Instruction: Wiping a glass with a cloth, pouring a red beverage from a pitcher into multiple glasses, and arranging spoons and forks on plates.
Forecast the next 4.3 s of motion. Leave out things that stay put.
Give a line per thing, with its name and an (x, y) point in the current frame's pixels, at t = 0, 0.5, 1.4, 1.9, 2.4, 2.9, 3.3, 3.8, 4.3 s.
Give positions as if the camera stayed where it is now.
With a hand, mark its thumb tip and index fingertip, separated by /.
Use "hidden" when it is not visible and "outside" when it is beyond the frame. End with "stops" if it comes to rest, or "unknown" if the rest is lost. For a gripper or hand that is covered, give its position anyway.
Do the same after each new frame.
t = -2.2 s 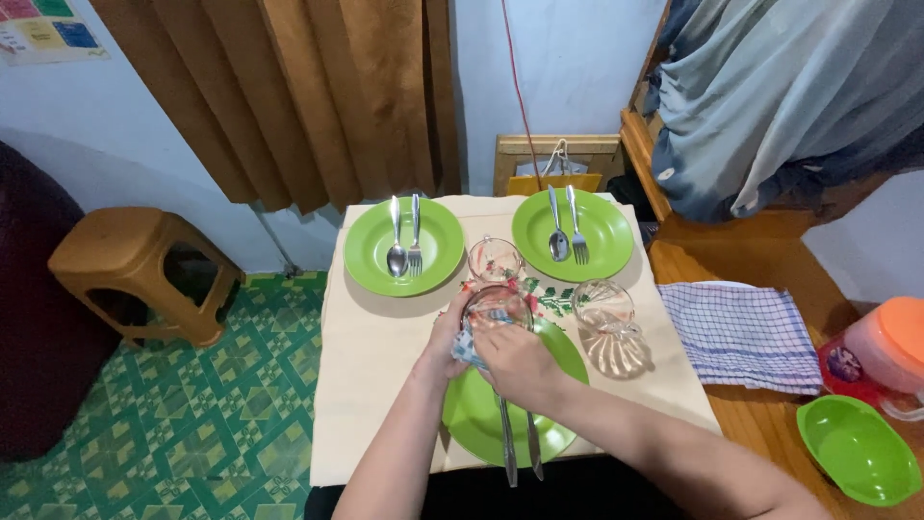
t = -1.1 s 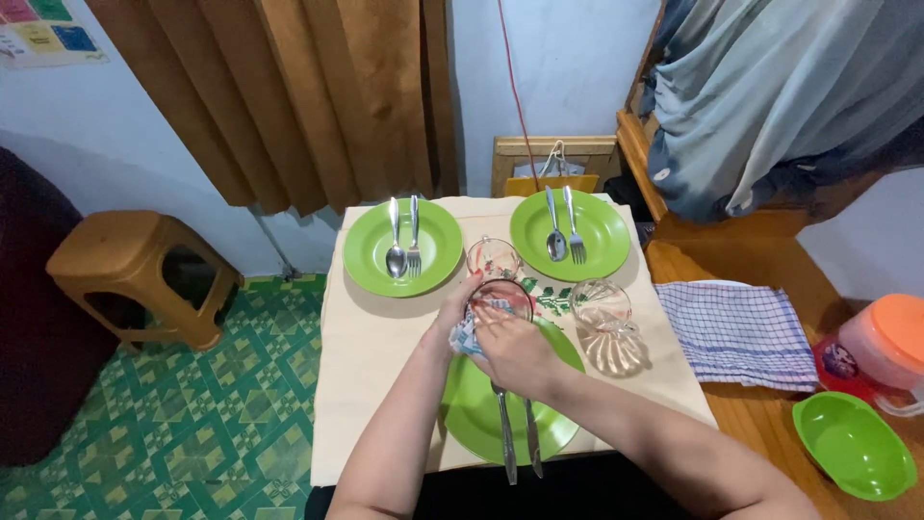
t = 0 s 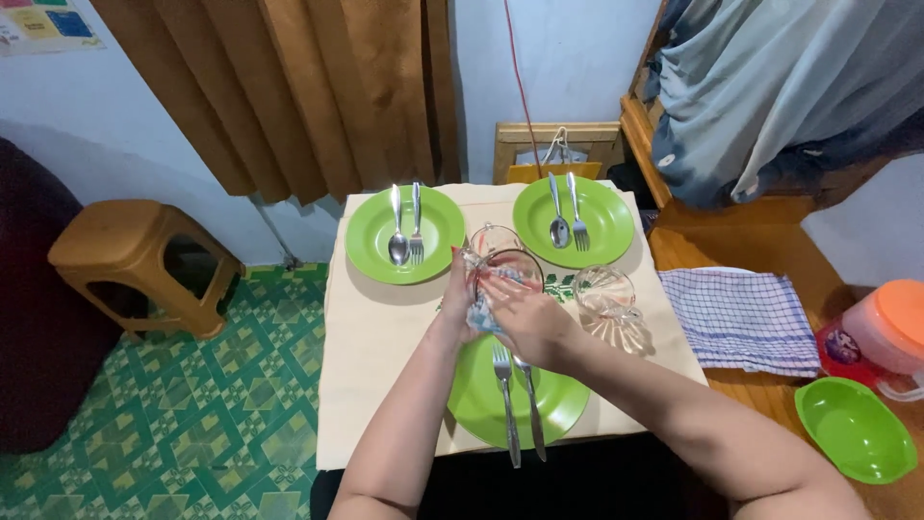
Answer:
clear glass mug: (507, 279) (520, 273) (517, 280) (516, 291) (515, 301) (531, 284) (507, 312) (508, 286) (507, 276)
small blue-and-white plaid cloth: (485, 308) (491, 295) (494, 305) (489, 321) (494, 330) (517, 298) (486, 344) (478, 313) (484, 299)
left hand: (457, 245)/(520, 263) (479, 253)/(507, 252) (484, 261)/(512, 248) (500, 258)/(526, 256) (495, 266)/(518, 271) (496, 278)/(526, 259) (487, 253)/(528, 294) (488, 262)/(509, 259) (478, 255)/(501, 244)
right hand: (485, 325)/(483, 299) (491, 318)/(497, 290) (479, 326)/(501, 319) (489, 339)/(500, 321) (510, 347)/(494, 316) (495, 322)/(511, 326) (500, 351)/(487, 330) (495, 332)/(484, 293) (482, 320)/(488, 309)

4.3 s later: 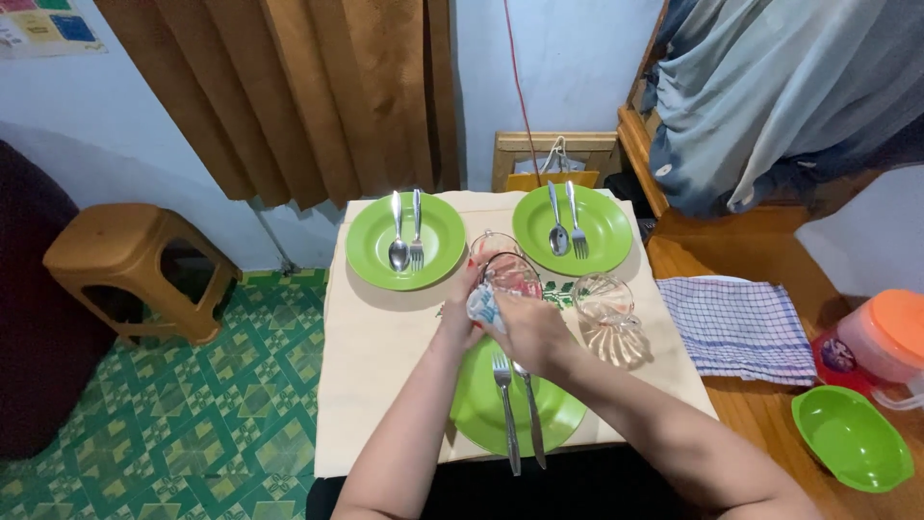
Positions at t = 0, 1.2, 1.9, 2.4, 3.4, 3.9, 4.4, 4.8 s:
clear glass mug: (507, 282) (499, 303) (494, 291) (505, 282) (506, 280) (483, 316) stops
small blue-and-white plaid cloth: (484, 305) (483, 335) (466, 322) (475, 302) (480, 303) (468, 347) (508, 288) (521, 252)
left hand: (477, 261)/(500, 250) (483, 269)/(511, 281) (486, 255)/(519, 264) (476, 261)/(513, 254) (464, 257)/(519, 276) (461, 254)/(505, 287) (448, 273)/(477, 265) (471, 285)/(465, 300)
right hand: (481, 325)/(488, 315) (489, 358)/(486, 330) (481, 333)/(473, 312) (478, 322)/(487, 293) (480, 328)/(490, 290) (488, 351)/(480, 342) (494, 279)/(487, 291) (516, 259)/(513, 261)

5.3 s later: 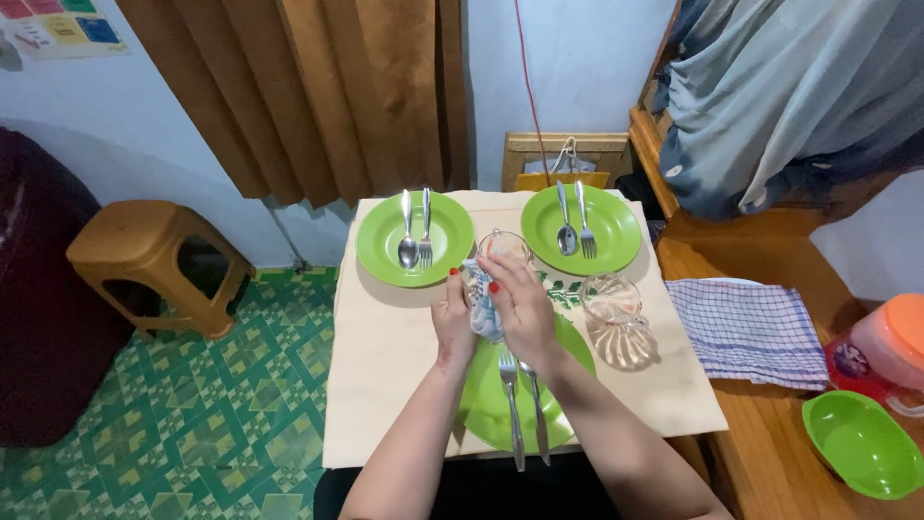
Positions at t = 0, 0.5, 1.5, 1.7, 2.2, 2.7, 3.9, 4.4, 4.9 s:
clear glass mug: (488, 296) (480, 312) (505, 282) (505, 277) (500, 281) (499, 299) (503, 298) (511, 299) (514, 299)
small blue-and-white plaid cloth: (482, 299) (503, 306) (537, 274) (529, 265) (523, 270) (526, 293) (532, 291) (553, 299) (547, 309)
left hand: (460, 263)/(475, 306) (441, 278)/(460, 290) (478, 282)/(499, 265) (485, 283)/(504, 285) (474, 271)/(496, 282) (491, 279)/(477, 300) (497, 278)/(485, 292) (491, 282)/(497, 277) (521, 332)/(492, 268)
right hand: (492, 284)/(478, 259) (510, 279)/(499, 290) (563, 261)/(541, 253) (542, 278)/(543, 243) (521, 317)/(512, 281) (513, 308)/(498, 264) (522, 315)/(502, 268) (533, 291)/(517, 265) (568, 288)/(530, 281)

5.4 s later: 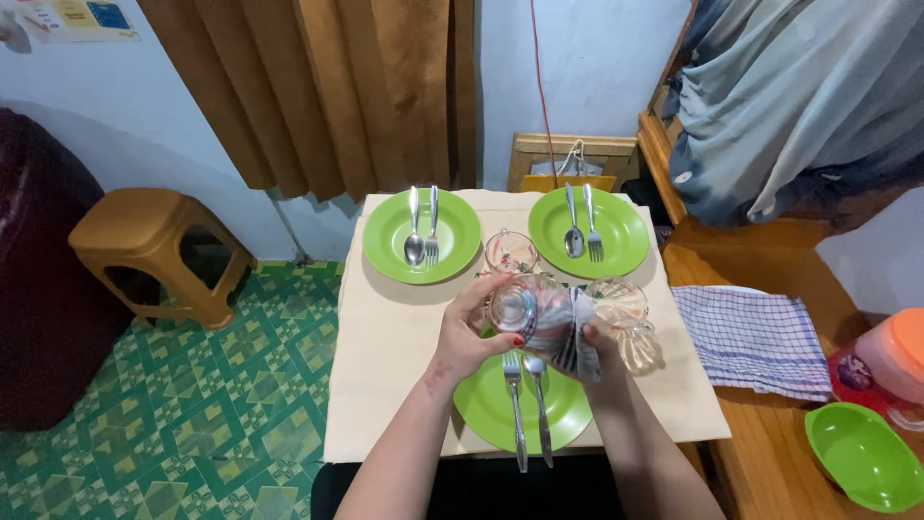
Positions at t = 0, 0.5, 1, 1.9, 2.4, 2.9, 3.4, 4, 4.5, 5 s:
clear glass mug: (528, 311) (527, 307) (521, 312) (527, 290) (513, 299) (511, 294) (507, 295) (480, 326) (503, 276) (500, 286)
small blue-and-white plaid cloth: (564, 328) (562, 327) (558, 329) (540, 302) (508, 334) (523, 317) (507, 312) (489, 377) (500, 315) (479, 316)
left hand: (533, 347)/(512, 274) (528, 339)/(509, 271) (529, 349)/(505, 281) (512, 314)/(495, 265) (477, 290)/(496, 305) (491, 289)/(513, 289) (474, 285)/(489, 277) (481, 277)/(505, 307) (470, 245)/(520, 272) (487, 257)/(519, 271)
right hand: (586, 319)/(531, 294) (583, 322)/(538, 295) (545, 337)/(533, 303) (512, 311)/(521, 312) (492, 357)/(503, 333) (515, 333)/(523, 325) (492, 328)/(503, 318) (478, 367)/(476, 363) (502, 317)/(495, 312) (485, 337)/(481, 309)

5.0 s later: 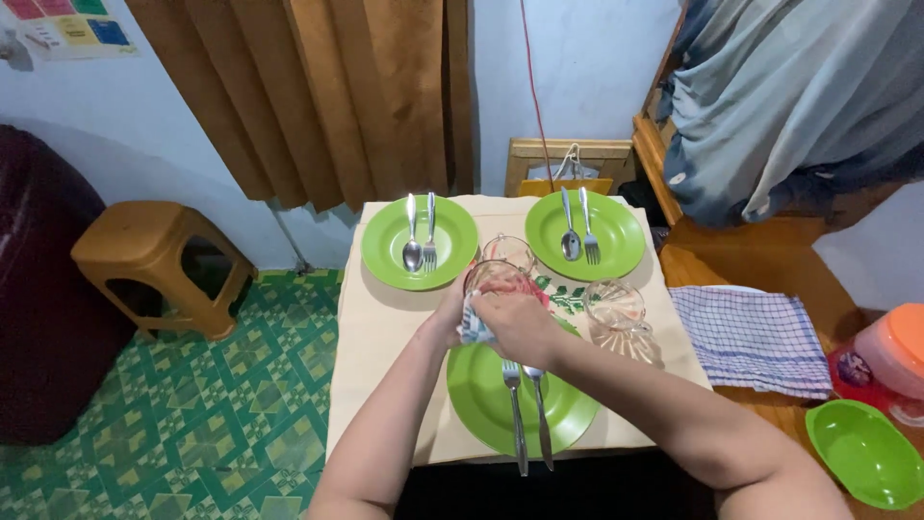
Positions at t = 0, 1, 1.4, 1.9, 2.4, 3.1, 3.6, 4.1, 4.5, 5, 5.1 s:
clear glass mug: (497, 289) (489, 290) (491, 302) (493, 305) (466, 327) (402, 309) (399, 307) (397, 306) (393, 300) stops
small blue-and-white plaid cloth: (476, 319) (523, 288) (506, 280) (503, 299) (496, 330) (443, 325) (438, 320) (457, 315) (538, 320) (696, 332) (732, 349)
left hand: (483, 261)/(515, 274) (469, 265)/(470, 285) (466, 272)/(486, 281) (474, 289)/(484, 323) (492, 358)/(471, 362) (416, 338)/(407, 327) (403, 331)/(358, 299) (409, 315)/(372, 291) (536, 329)/(524, 313) (661, 323)/(654, 303) (688, 327)/(683, 307)
right hand: (483, 340)/(478, 313) (510, 283)/(514, 278) (458, 324)/(462, 288) (488, 264)/(475, 270) (476, 292)/(478, 305) (421, 311)/(437, 312) (413, 308)/(438, 308) (444, 290)/(441, 295) (558, 283)/(534, 282) (690, 351)/(719, 313) (734, 364)/(751, 347)

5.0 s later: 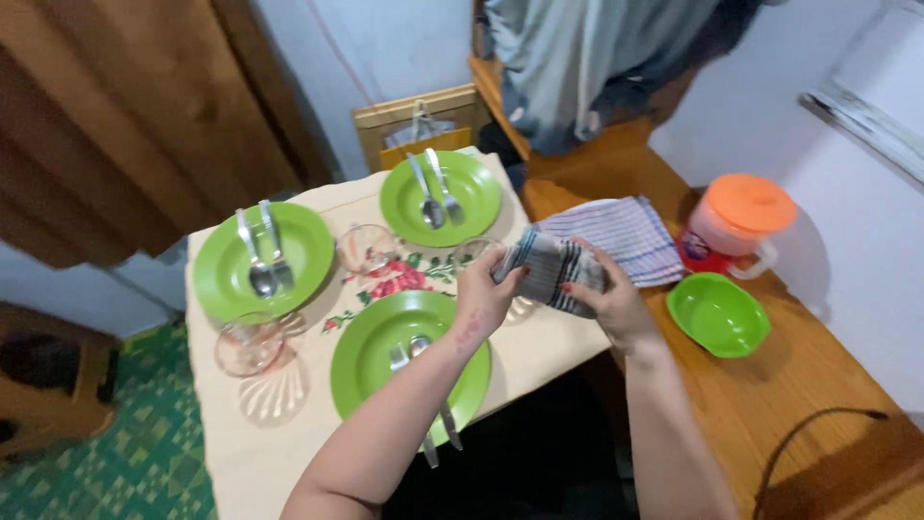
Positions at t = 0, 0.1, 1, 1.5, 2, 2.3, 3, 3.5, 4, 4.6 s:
small blue-and-white plaid cloth: (553, 269) (589, 272) (635, 326) stops
plastic pitcher with orange lid: (733, 227) (733, 227) (733, 227) (733, 227) (732, 217) (729, 216) (741, 212) (756, 138) (630, 205) (596, 246)
left hand: (526, 269)/(516, 250) (551, 262)/(544, 244) (608, 302)/(616, 291) (629, 279)/(624, 276) (701, 225)/(680, 222) (713, 210)/(689, 215) (696, 212)/(676, 212) (714, 146)/(689, 144) (641, 226)/(572, 210) (593, 236)/(551, 241)
right hand: (556, 286)/(572, 241) (598, 282)/(609, 261) (648, 349)/(653, 345) (677, 336)/(681, 347) (749, 250)/(761, 245) (755, 237)/(753, 247) (782, 235)/(763, 243) (862, 131)/(823, 171) (714, 165)/(694, 189) (655, 193)/(665, 247)

